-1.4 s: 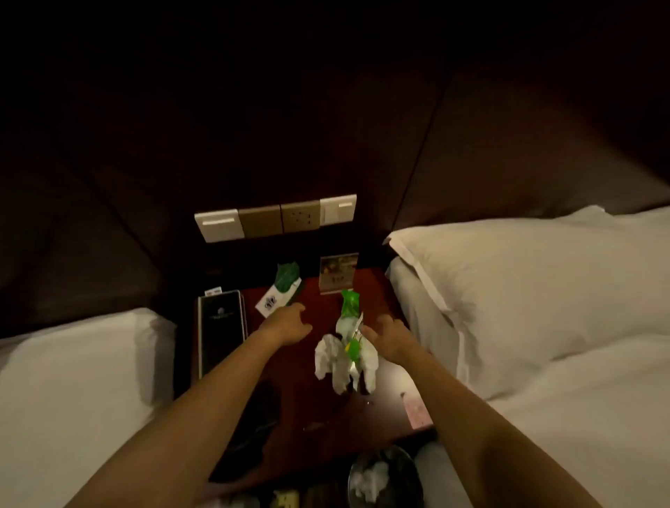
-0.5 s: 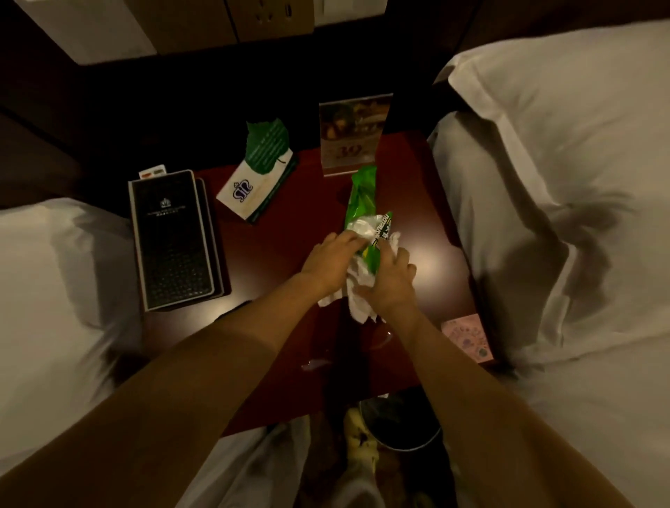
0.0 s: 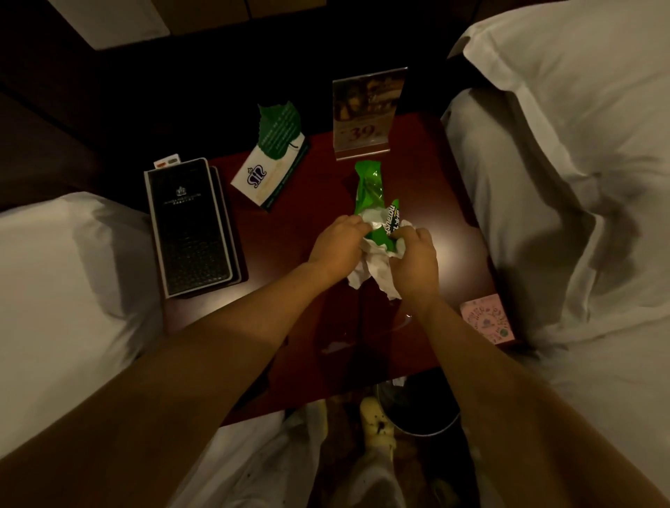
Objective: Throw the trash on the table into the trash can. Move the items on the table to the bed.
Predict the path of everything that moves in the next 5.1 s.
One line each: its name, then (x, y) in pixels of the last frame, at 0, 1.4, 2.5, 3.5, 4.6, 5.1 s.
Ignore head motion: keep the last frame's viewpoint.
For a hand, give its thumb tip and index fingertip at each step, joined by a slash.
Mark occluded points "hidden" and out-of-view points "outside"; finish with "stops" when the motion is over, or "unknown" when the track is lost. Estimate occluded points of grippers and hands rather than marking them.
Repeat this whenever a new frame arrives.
crumpled white tissues and green wrapper: (377, 235) (456, 412) (414, 382) (405, 391) stops
white card with green leaf: (271, 160) (271, 160) (271, 160) (271, 160) (273, 165) (234, 186)
left hand: (355, 242)/(369, 225) (470, 455)/(466, 422) (412, 394)/(403, 367) (332, 291)/(313, 253) (241, 192)/(241, 180) (180, 213)/(168, 184)
right hand: (399, 257)/(393, 233) (507, 468)/(495, 429) (421, 394)/(428, 363) (388, 267)/(397, 225) (269, 162)/(291, 135) (245, 172)/(263, 148)

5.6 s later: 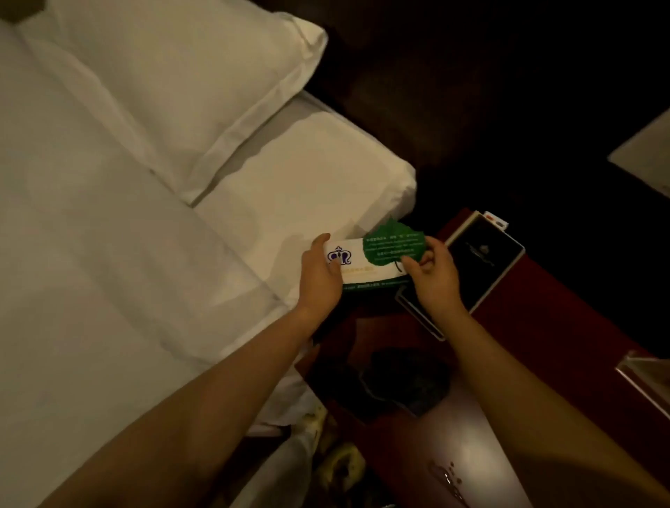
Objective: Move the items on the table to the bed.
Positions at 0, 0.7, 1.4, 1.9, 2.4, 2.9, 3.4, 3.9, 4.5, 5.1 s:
white card with green leaf: (374, 259) (277, 225) (265, 221) stops
black box with pale trim: (468, 270) (468, 270) (468, 270) (467, 270) (470, 274) (451, 262) (371, 206) (356, 171) (343, 168) (345, 170)
left hand: (331, 258)/(324, 233) (247, 233)/(237, 208) (336, 219)/(338, 192) (430, 279)/(429, 251) (439, 279)/(446, 257) (428, 274)/(417, 245) (352, 220)/(338, 201) (336, 180)/(320, 169) (358, 187)/(355, 156) (493, 292)/(508, 254)
right hand: (404, 257)/(419, 239) (298, 227)/(307, 210) (381, 227)/(405, 214) (459, 289)/(492, 283) (466, 284)/(478, 286) (459, 264)/(470, 264) (377, 202)/(383, 199) (357, 166)/(367, 165) (383, 176)/(406, 164) (514, 306)/(554, 290)

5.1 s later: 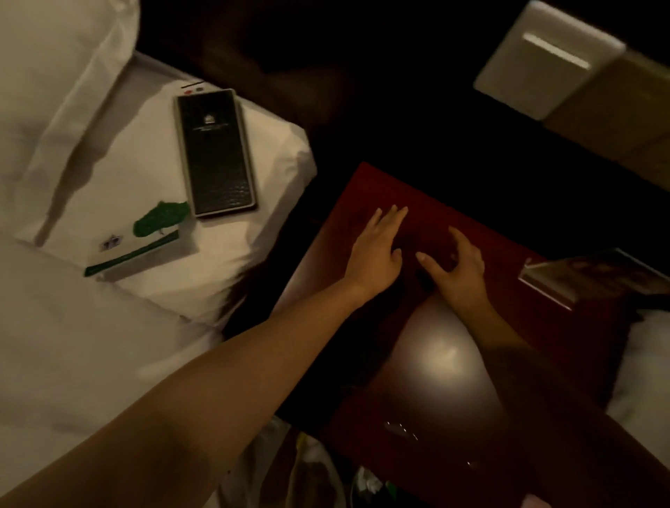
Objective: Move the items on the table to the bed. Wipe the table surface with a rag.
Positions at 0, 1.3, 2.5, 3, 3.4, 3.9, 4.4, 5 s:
acrylic sign stand printed with 39: (588, 279) (564, 270) (206, 218) (18, 290) (34, 310) (32, 318) stops
dark rag: (319, 382) (319, 382) (319, 382) (319, 382) (319, 382) (319, 382) (319, 382) (361, 389)
left hand: (397, 247)/(402, 204) (546, 265)/(535, 268) (169, 236)/(145, 209) outside outside (67, 293)/(69, 261) (281, 297)/(285, 270) (384, 312)/(388, 277)
right hand: (419, 253)/(451, 225) (580, 298)/(594, 279) (227, 234)/(227, 192) (29, 302)/(8, 263) (10, 322)/(12, 298) (109, 290)/(129, 254) (312, 345)/(342, 317) (331, 394)/(362, 360)

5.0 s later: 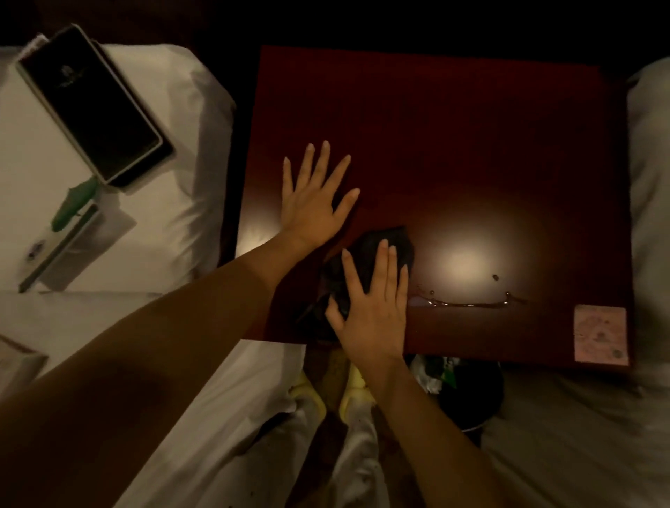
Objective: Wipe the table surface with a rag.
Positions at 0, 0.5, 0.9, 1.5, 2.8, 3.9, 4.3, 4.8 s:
dark rag: (361, 278) (463, 288) (517, 262) (517, 166) (563, 284) (564, 211) (557, 158) (541, 131)
left hand: (353, 192)/(344, 156) (354, 195)/(344, 157) (353, 195)/(343, 156) (354, 195)/(344, 155) (477, 242)/(476, 203) (476, 241)/(476, 201) (447, 193)/(442, 154) (445, 194)/(442, 153)
right hand: (333, 297)/(351, 251) (429, 299)/(458, 257) (480, 265)/(513, 231) (487, 162)/(517, 131) (521, 280)/(555, 254) (531, 208)/(563, 177) (527, 154)/(559, 125) (504, 130)/(538, 99)

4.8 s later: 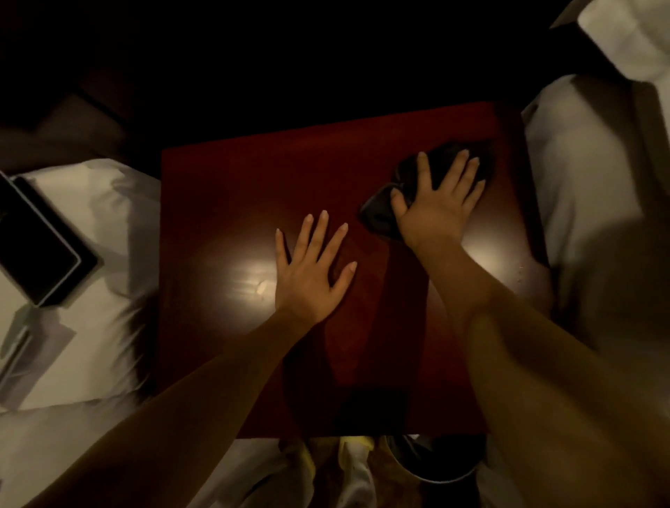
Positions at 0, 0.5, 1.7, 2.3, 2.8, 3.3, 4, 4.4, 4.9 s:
dark rag: (427, 189) (448, 226) (422, 363) (340, 321) (320, 230) (297, 176) (378, 326) (396, 388) (323, 380)
left hand: (351, 263)/(341, 223) (350, 263)/(342, 224) (346, 270)/(337, 228) (240, 286)/(222, 252) (244, 287)/(224, 252) (246, 287)/(226, 251) (247, 289)/(229, 253) (246, 290)/(227, 254) (235, 300)/(217, 261)
right hand: (398, 189)/(427, 152) (417, 223)/(453, 191) (389, 356)/(434, 334) (307, 321)/(345, 288) (288, 236)/(317, 198) (267, 184)/(286, 144) (347, 326)/(381, 293) (365, 380)/(407, 356) (289, 376)/(328, 345)

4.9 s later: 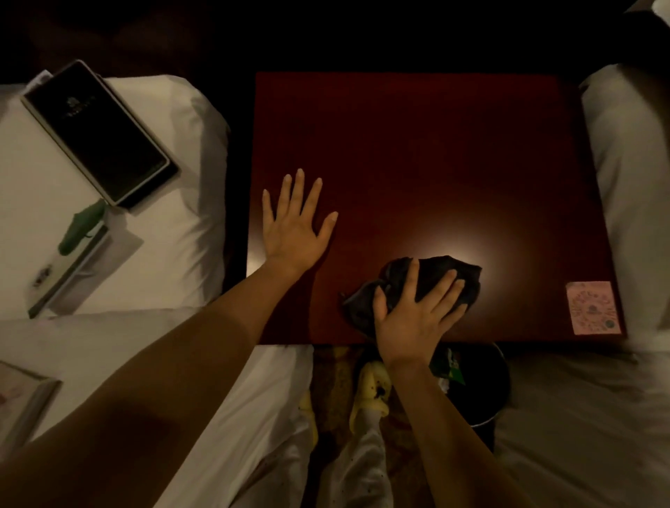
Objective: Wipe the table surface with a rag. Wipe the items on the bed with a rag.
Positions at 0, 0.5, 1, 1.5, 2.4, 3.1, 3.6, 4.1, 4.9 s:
acrylic sign stand printed with 39: (21, 403) (21, 403) (21, 403) (21, 403) (1, 387) (25, 381) outside (6, 383) outside
dark rag: (414, 292) (384, 234) (349, 173) (294, 246) outside outside outside outside outside
left hand: (332, 214)/(315, 177) (308, 245)/(290, 208) (312, 247)/(287, 213) (252, 240)/(225, 221) outside outside outside outside outside
right hand: (380, 288)/(418, 263) (352, 239)/(382, 204) (324, 178)/(343, 142) (282, 276)/(269, 239) outside outside outside outside outside

